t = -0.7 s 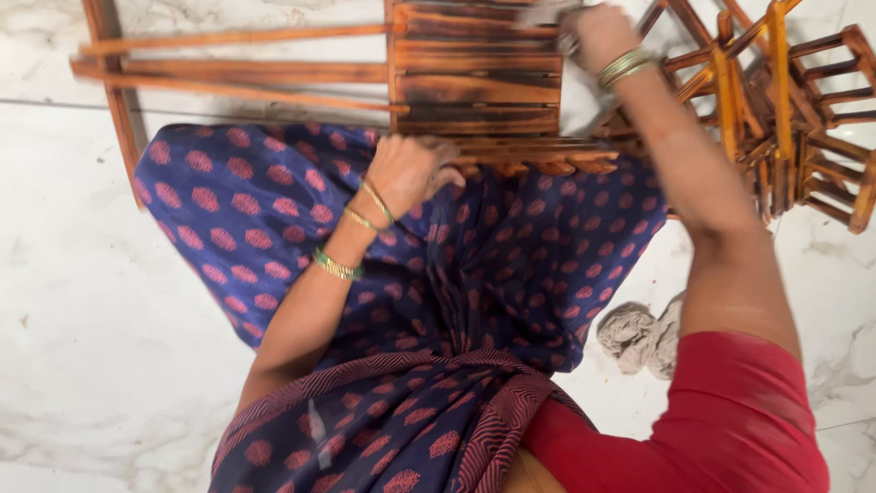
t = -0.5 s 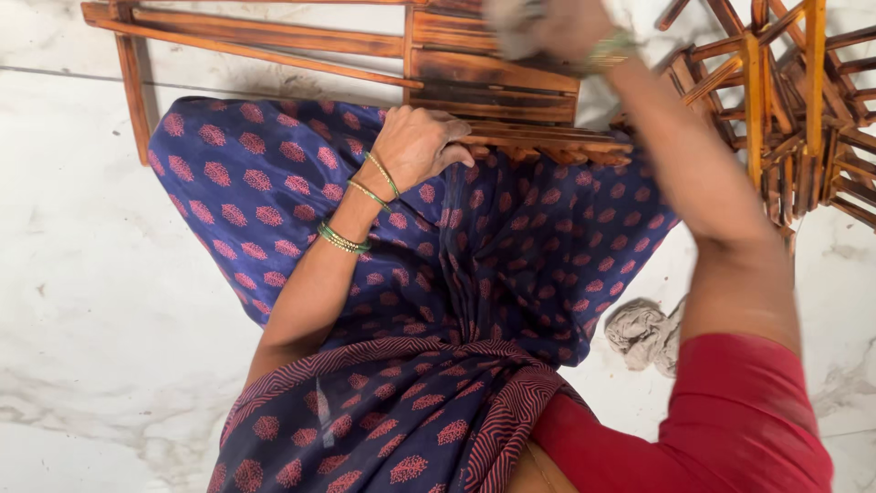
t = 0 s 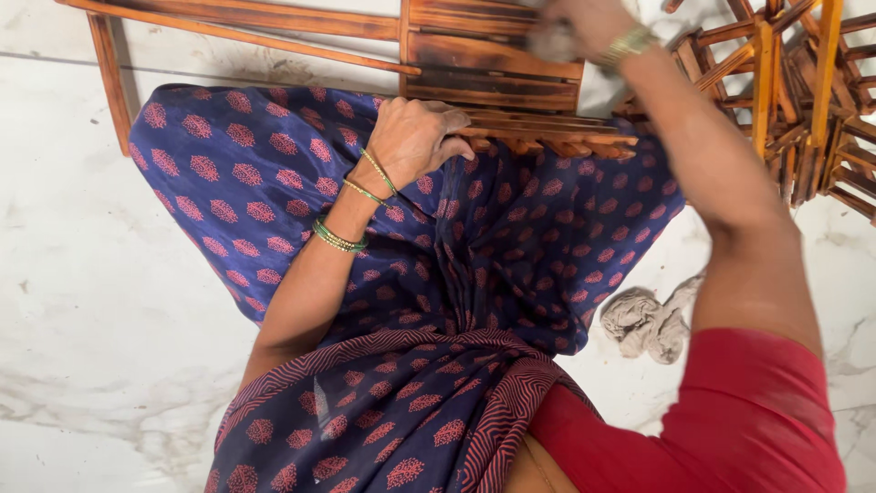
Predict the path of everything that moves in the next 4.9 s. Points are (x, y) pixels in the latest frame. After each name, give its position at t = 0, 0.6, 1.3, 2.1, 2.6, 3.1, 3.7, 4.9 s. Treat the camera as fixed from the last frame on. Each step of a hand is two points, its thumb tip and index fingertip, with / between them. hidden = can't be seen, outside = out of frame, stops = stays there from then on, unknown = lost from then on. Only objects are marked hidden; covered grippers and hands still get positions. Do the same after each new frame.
crumpled grey cloth rag: (550, 37) (450, 70) (423, 81) outside outside outside outside (598, 36)
left hand: (474, 154)/(464, 123) (473, 152)/(463, 117) (471, 155)/(460, 123) (473, 153)/(463, 123) (473, 144)/(465, 113) (471, 148)/(460, 116) (474, 147)/(462, 119) (462, 109)/(450, 80)
right hand: (564, 37)/(545, 27) (449, 66)/(446, 61) (436, 88)/(437, 81) outside outside outside outside (606, 48)/(622, 25)

